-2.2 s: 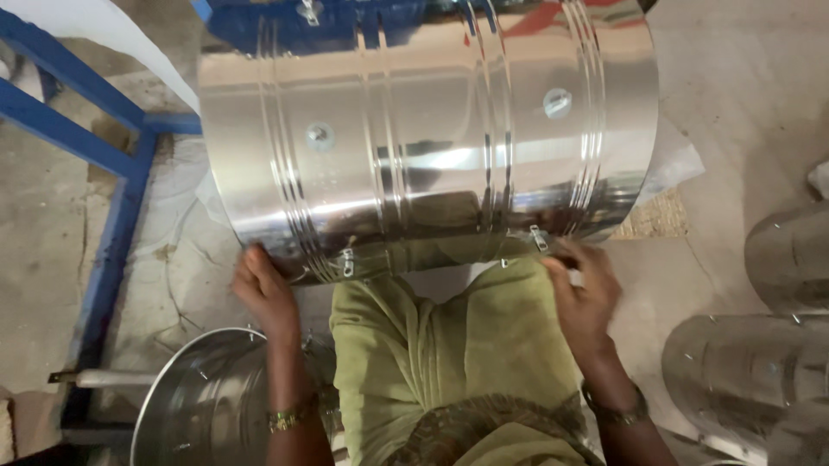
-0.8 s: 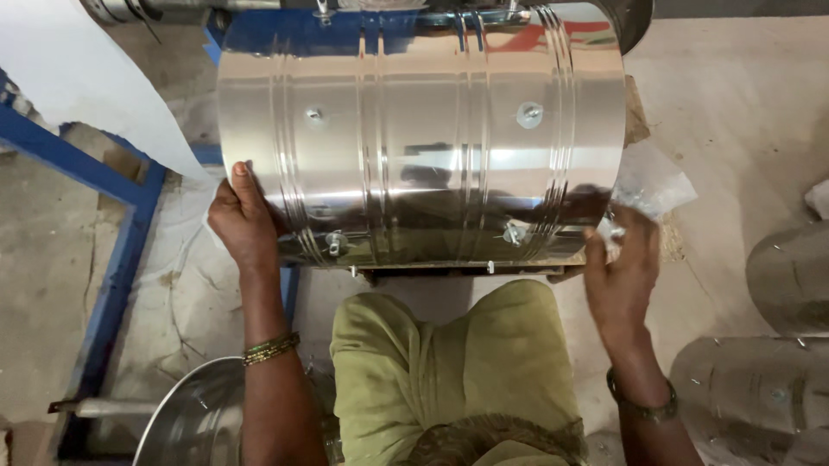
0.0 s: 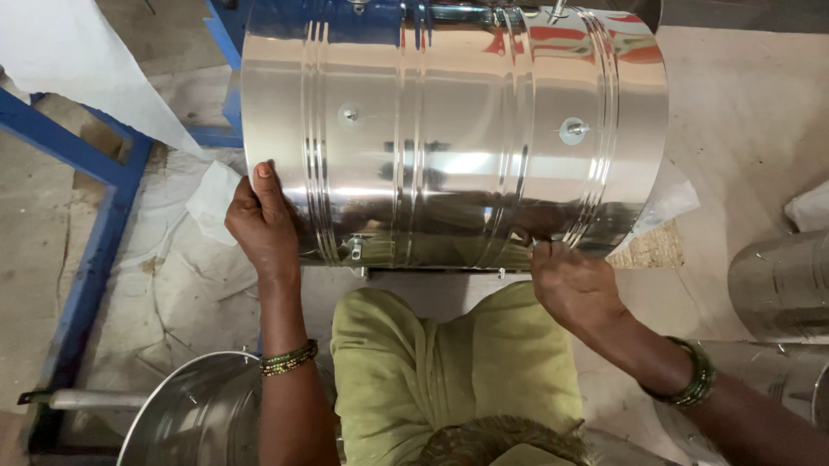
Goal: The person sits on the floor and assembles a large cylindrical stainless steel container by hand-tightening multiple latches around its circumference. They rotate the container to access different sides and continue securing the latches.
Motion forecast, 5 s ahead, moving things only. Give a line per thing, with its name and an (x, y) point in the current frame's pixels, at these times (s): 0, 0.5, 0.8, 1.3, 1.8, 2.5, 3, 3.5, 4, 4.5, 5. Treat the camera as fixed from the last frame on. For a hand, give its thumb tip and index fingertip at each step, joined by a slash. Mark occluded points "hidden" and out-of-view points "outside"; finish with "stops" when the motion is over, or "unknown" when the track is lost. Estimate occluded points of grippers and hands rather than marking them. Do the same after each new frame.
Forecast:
large ribbed stainless steel drum with latches: (453, 135) (452, 140) (448, 143) (433, 148) (458, 137) (445, 148) (436, 143) (439, 140) (456, 140) (452, 117) (440, 167)
left hand: (260, 164)/(284, 179) (257, 174)/(277, 181) (276, 230)/(297, 249) (409, 326)/(406, 323) (529, 381)/(531, 340) (412, 306)/(369, 250) (332, 304)/(322, 240) (412, 327)/(368, 282) (494, 328)/(435, 275) (552, 390)/(515, 308) (552, 386)/(544, 321)
right hand: (539, 261)/(555, 269) (536, 260)/(555, 253) (531, 276)/(571, 234) (549, 207)/(591, 167) (492, 329)/(505, 258) (595, 231)/(590, 177) (590, 256)/(596, 210) (626, 189)/(622, 162) (618, 196)/(678, 151) (514, 270)/(516, 247) (577, 276)/(581, 275)

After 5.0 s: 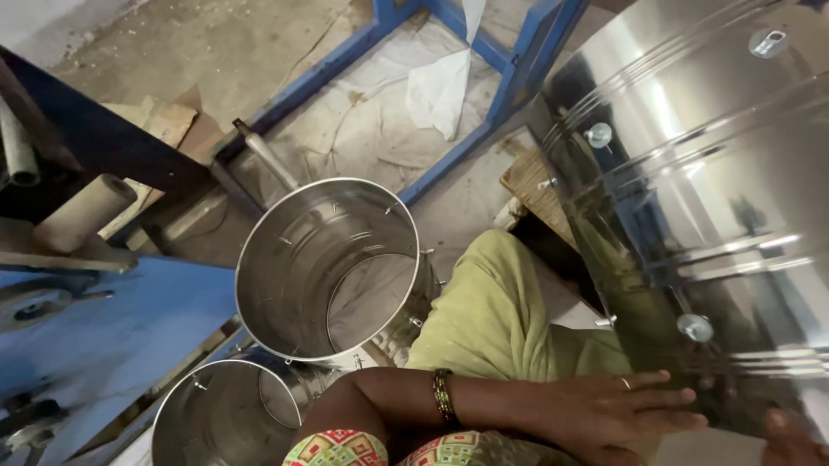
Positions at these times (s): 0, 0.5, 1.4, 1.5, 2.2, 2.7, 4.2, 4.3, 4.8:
large ribbed stainless steel drum with latches: (706, 214) (814, 267) (756, 228) (755, 229) (765, 220) (765, 221) (753, 223) (755, 224) (747, 220)
left hand: outside/(699, 421) (594, 124)/(573, 78) (527, 182)/(512, 193) (525, 185)/(512, 196) (552, 172)/(543, 174) (555, 171)/(546, 172) (546, 168)/(538, 169) stops
right hand: (730, 414)/(732, 418) (771, 459)/(815, 446) outside outside (759, 400)/(787, 412) (771, 393)/(746, 420) (751, 392)/(761, 429) (759, 391)/(767, 423) (780, 388)/(745, 410)

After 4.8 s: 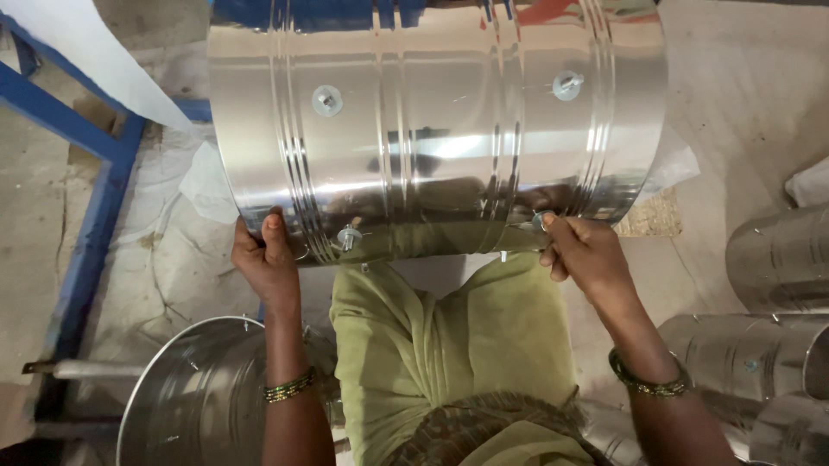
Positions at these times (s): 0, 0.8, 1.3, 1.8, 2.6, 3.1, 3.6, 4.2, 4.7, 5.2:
left hand: (271, 212)/(274, 209) (268, 215)/(275, 214) (261, 219)/(267, 217) (259, 221)/(266, 225) (266, 219)/(272, 222) (283, 261)/(291, 254) (263, 238)/(273, 234) (233, 149)/(255, 175) (240, 156)/(260, 174) (242, 160)/(261, 187)
right hand: (545, 218)/(547, 248) (534, 238)/(568, 243) (561, 237)/(542, 225) (527, 238)/(542, 230) (532, 228)/(548, 226) (598, 237)/(633, 221) (580, 227)/(579, 216) (610, 172)/(620, 175) (523, 249)/(550, 258) (539, 239)/(538, 262)

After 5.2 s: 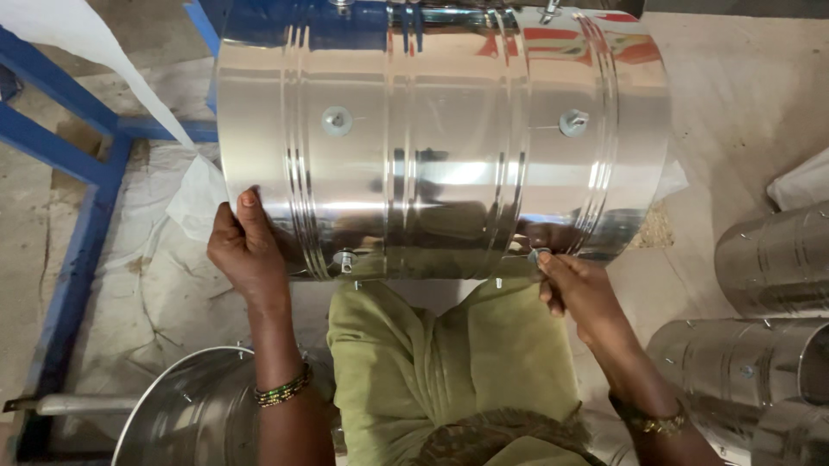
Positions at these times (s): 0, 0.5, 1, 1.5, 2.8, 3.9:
large ribbed stainless steel drum with latches: (443, 140) (435, 140) (432, 144) (436, 145) (421, 138) (422, 138)
right hand: (542, 260)/(542, 283) (526, 266)/(554, 283) (542, 249)/(533, 275) (537, 261)/(542, 281) (528, 248)/(540, 272) (536, 261)/(549, 262)

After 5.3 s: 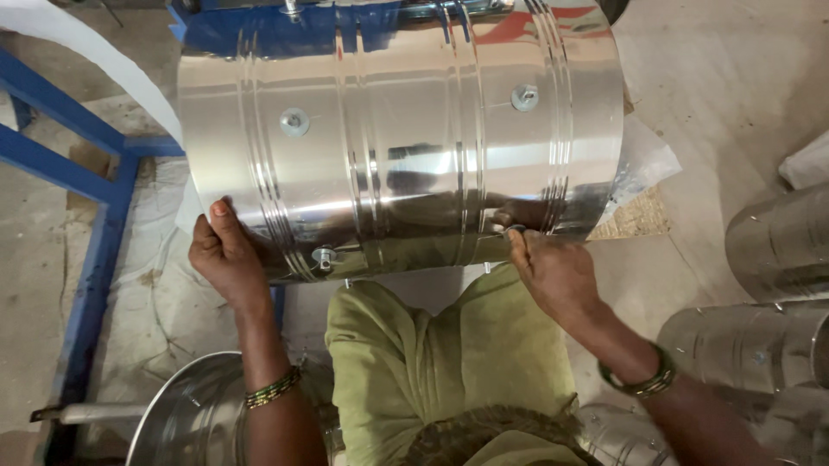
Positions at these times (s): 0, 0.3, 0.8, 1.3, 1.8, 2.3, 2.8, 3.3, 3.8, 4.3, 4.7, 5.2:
left hand: (215, 203)/(238, 214) (214, 201)/(238, 210) (230, 230)/(252, 239) (266, 271)/(276, 264) (220, 230)/(245, 250) (213, 201)/(231, 212) (217, 206)/(235, 212) (218, 208)/(237, 212) (221, 209)/(239, 213) (219, 207)/(236, 210) (225, 208)/(243, 214) (224, 211)/(244, 227)
right hand: (511, 239)/(528, 255) (511, 228)/(518, 255) (544, 228)/(543, 238) (559, 227)/(559, 235) (591, 189)/(596, 203) (603, 178)/(620, 168) (517, 251)/(529, 269) (513, 258)/(536, 269) (530, 247)/(525, 268) (510, 262)/(526, 243) (511, 255)/(527, 246) (511, 259)/(527, 253)

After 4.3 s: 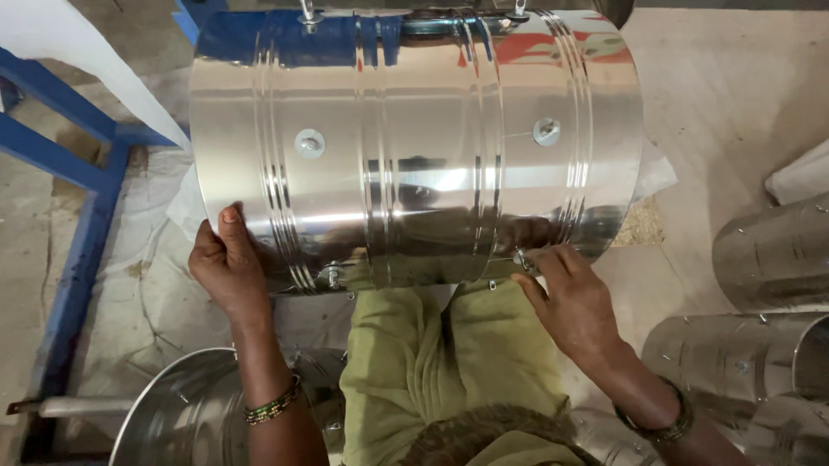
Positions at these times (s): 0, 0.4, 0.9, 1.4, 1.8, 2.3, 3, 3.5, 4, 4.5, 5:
left hand: (227, 210)/(243, 213) (233, 212)/(250, 217) (231, 214)/(250, 231) (247, 294)/(267, 285) (228, 278)/(255, 283) (220, 212)/(231, 215) (225, 204)/(240, 207) stops
right hand: (518, 278)/(534, 259) (518, 270)/(535, 262) (518, 274)/(535, 269) (557, 272)/(569, 252) (562, 269)/(565, 251) (589, 203)/(587, 204) (522, 273)/(536, 259) (524, 267)/(527, 284) (518, 267)/(537, 265) (522, 254)/(521, 270) (515, 266)/(542, 278)

